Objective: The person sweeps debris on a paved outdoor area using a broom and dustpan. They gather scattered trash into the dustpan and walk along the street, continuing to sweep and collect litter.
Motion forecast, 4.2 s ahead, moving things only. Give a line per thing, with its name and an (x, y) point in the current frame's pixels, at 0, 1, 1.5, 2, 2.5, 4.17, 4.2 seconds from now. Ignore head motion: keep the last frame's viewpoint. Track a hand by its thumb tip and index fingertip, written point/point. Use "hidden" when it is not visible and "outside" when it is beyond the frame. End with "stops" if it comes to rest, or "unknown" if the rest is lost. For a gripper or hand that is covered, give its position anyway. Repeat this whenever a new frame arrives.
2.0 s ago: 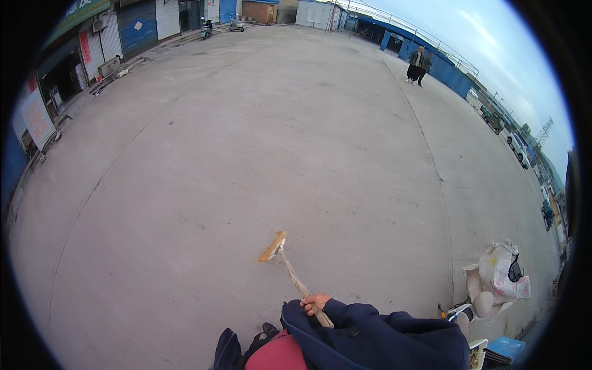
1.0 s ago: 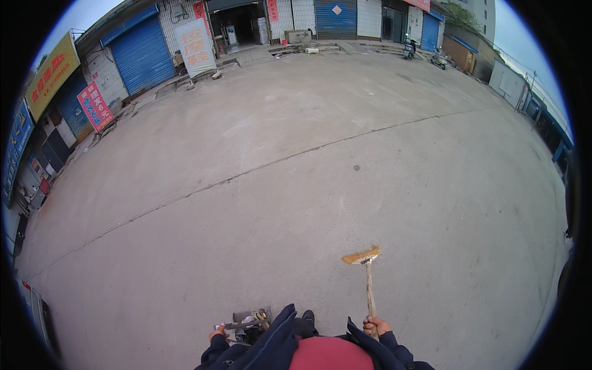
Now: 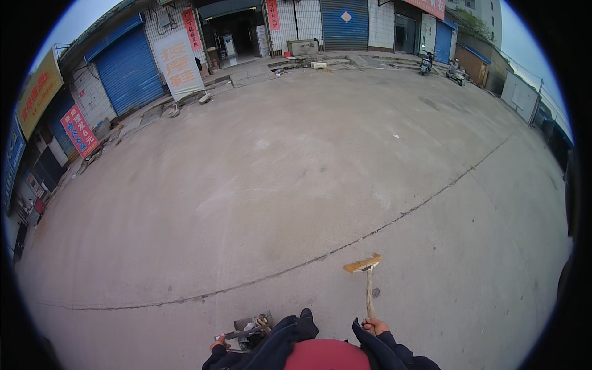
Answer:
straw broom with wooden handle: (369, 285) (323, 125) (316, 106) (307, 80) (314, 76) (311, 51) (311, 51)
dark long-handled dustpan: (252, 331) (259, 165) (265, 123) (270, 101) (278, 87) (291, 63) (291, 63)
left hand: (222, 331)/(224, 341) (241, 162)/(241, 167) (250, 122)/(251, 126) (260, 100)/(261, 102) (269, 85)/(268, 88) (284, 61)/(285, 62) (285, 61)/(285, 62)
right hand: (368, 319)/(365, 322) (327, 137)/(326, 138) (318, 111)/(317, 111) (313, 84)/(312, 85) (314, 78)/(313, 79) (313, 52)/(313, 52) (313, 52)/(313, 52)

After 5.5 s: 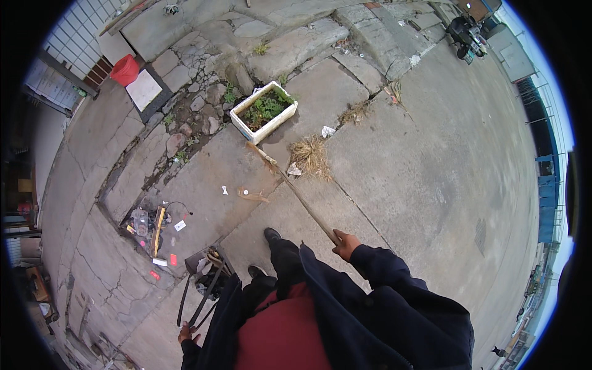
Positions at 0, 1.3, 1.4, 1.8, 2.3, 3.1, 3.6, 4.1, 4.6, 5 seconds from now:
straw broom with wooden handle: (293, 190) (263, 203) (255, 186) (238, 225) (255, 223) (221, 311) (239, 287) (243, 315) (221, 314) (181, 299)
dark long-handled dustpan: (208, 274) (214, 283) (215, 282) (222, 278) (215, 287) (211, 302) (217, 296) (219, 297) (211, 300) (205, 300)
brown scrap: (253, 196) (242, 223) (242, 223) (242, 223) (242, 223) hidden hidden hidden hidden hidden
left hand: (183, 321)/(189, 326) (210, 325)/(213, 332) (210, 324)/(214, 332) (211, 316)/(212, 322) (217, 315)/(215, 320) (217, 319)/(214, 322) (216, 316)/(212, 320) (215, 315)/(213, 319) (204, 315)/(208, 321) (197, 313)/(204, 319)
right hand: (337, 246)/(335, 231) (321, 243)/(314, 224) (312, 224)/(303, 206) (278, 253)/(277, 245) (309, 260)/(303, 243) (270, 330)/(267, 321) (280, 318)/(277, 309) (277, 330)/(271, 320) (263, 330)/(254, 320) (240, 316)/(224, 300)

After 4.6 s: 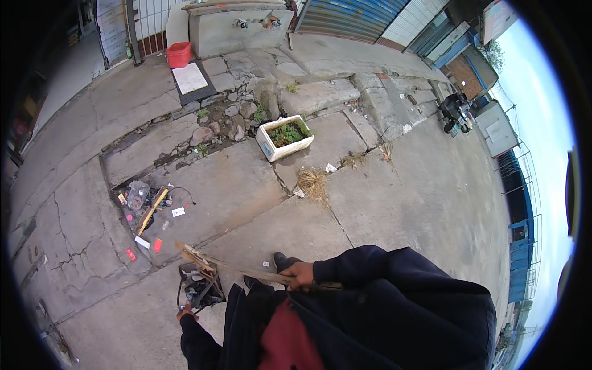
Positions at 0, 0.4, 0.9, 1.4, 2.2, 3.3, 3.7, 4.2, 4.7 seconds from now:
straw broom with wooden handle: (240, 270) (198, 244) (155, 177) (144, 186) (144, 199) (157, 234) (144, 225) (148, 224) (156, 229)
dark long-handled dustpan: (201, 284) (193, 283) (180, 279) (178, 277) (177, 281) (174, 287) (174, 295) stops
long yellow strip: (153, 211) (153, 211) (153, 211) (153, 211) (153, 211) (151, 260) (140, 292) stops
white oblong plastic piece: (142, 242) (142, 242) (142, 242) (142, 242) (142, 242) (137, 265) (146, 302) stops
red paper packet: (157, 245) (157, 245) (157, 245) (157, 245) (157, 245) (159, 265) hidden hidden hidden
crumpled clear plastic bag: (137, 195) (137, 195) (137, 195) (137, 195) hidden (169, 244) (170, 252) stops
left hand: (187, 299)/(189, 309) (180, 295)/(185, 305) (191, 297)/(193, 310) (201, 301)/(202, 312) (200, 298)/(201, 310) (193, 292)/(193, 304) (188, 289)/(190, 301) stops
right hand: (289, 290)/(276, 283) (270, 267)/(252, 250) (206, 184)/(196, 171) (180, 178)/(172, 174) (178, 189)/(171, 185) (191, 208)/(183, 209) (183, 186)/(171, 184) (181, 190)/(170, 187) (189, 191)/(177, 190)

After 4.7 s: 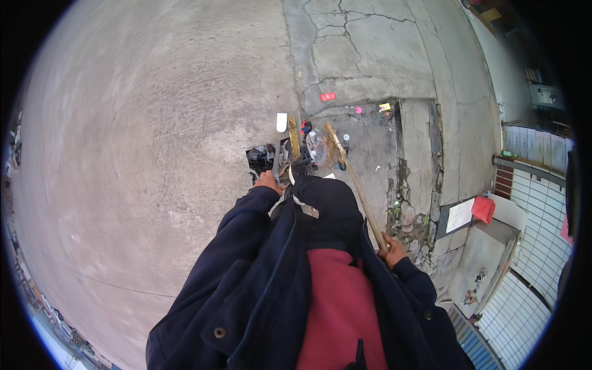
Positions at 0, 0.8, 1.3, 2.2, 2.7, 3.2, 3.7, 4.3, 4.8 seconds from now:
straw broom with wooden handle: (357, 185) (355, 185) (355, 195) (361, 186) (361, 183) (351, 186) (353, 185) (399, 159) (403, 159)
left hand: (284, 187)/(270, 175) (276, 186)/(263, 172) (273, 182)/(262, 168) (280, 181)/(266, 169) (280, 182)/(267, 170) (278, 183)/(266, 171) (276, 182)/(264, 169) (273, 184)/(262, 170) (269, 185)/(258, 171)
right hand: (377, 252)/(383, 231) (363, 258)/(373, 237) (358, 260)/(369, 240) (377, 254)/(386, 233) (374, 248)/(383, 228) (369, 252)/(376, 231) (370, 253)/(377, 233) (397, 216)/(406, 202) (401, 218)/(409, 203)

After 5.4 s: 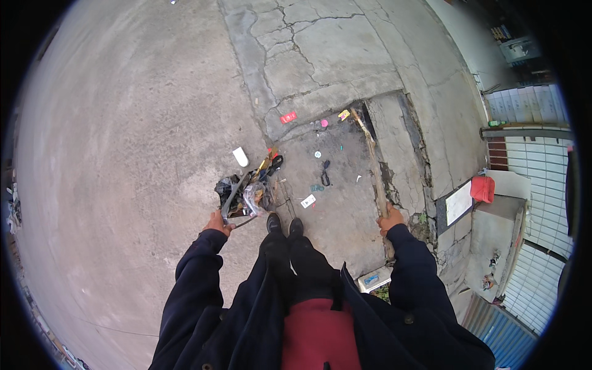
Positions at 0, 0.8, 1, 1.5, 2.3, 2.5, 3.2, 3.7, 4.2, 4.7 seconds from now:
straw broom with wooden handle: (375, 165) (353, 176) (370, 173) (348, 178) (316, 186) (294, 140) (266, 136) (239, 163) (319, 159) (275, 167)
dark long-handled dustpan: (244, 196) (243, 197) (243, 197) (240, 197) (231, 201) (227, 200) (218, 204) (219, 206) stops
white oblong plastic piece: (240, 157) (240, 157) (240, 157) (240, 157) (240, 157) (240, 157) (240, 157) (240, 157) (240, 157) (253, 159)
small yellow wrapper: (344, 115) (336, 119) (334, 120) (300, 139) (278, 156) stops
left hand: (233, 226)/(222, 215) (233, 226)/(221, 214) (234, 225)/(222, 213) (235, 225)/(222, 212) (240, 224)/(227, 213) (240, 225)/(227, 214) (241, 225)/(229, 214) (243, 224)/(230, 213) (245, 223)/(231, 210) (237, 231)/(226, 224)
right hand: (379, 219)/(385, 204) (371, 229)/(374, 212) (382, 240)/(388, 217) (374, 245)/(379, 221) (348, 262)/(353, 233) (337, 203)/(335, 177) (329, 177)/(316, 155) (320, 192)/(297, 171) (400, 219)/(383, 187) (356, 206)/(334, 183)

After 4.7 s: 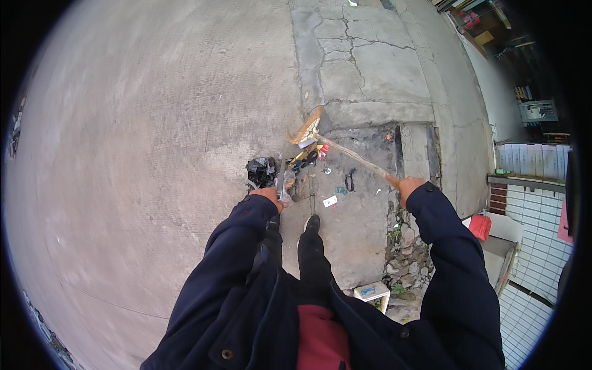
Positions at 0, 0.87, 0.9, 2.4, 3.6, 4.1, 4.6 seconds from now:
straw broom with wooden handle: (344, 151) (357, 189) (358, 192) (318, 199) (358, 181) (388, 198) (344, 199)
dark long-handled dustpan: (272, 179) (260, 191) (260, 190) (260, 176) (262, 179) (259, 175) (255, 176)
long yellow strip: (299, 157) (280, 158) (280, 157) (270, 146) stops
white oblong plastic piece: (306, 142) (315, 131) (315, 133) (281, 155) (280, 137) stops
red paper packet: (324, 148) (314, 147) (314, 146) hidden (290, 156) stops
crumpled clear plastic bag: (286, 186) (272, 193) (272, 193) (271, 181) stops
black cord: (350, 180) (350, 180) (350, 180) (350, 180) (350, 180) (350, 180) (302, 171)
left hand: (285, 204)/(271, 196) (256, 207)/(243, 206) (256, 205)/(243, 205) (261, 196)/(244, 188) stops
right hand: (408, 199)/(392, 177) (386, 251)/(389, 226) (388, 255)/(390, 229) (338, 261)/(343, 239) (392, 253)/(395, 228) (384, 240)/(388, 236) (380, 274)/(384, 253)

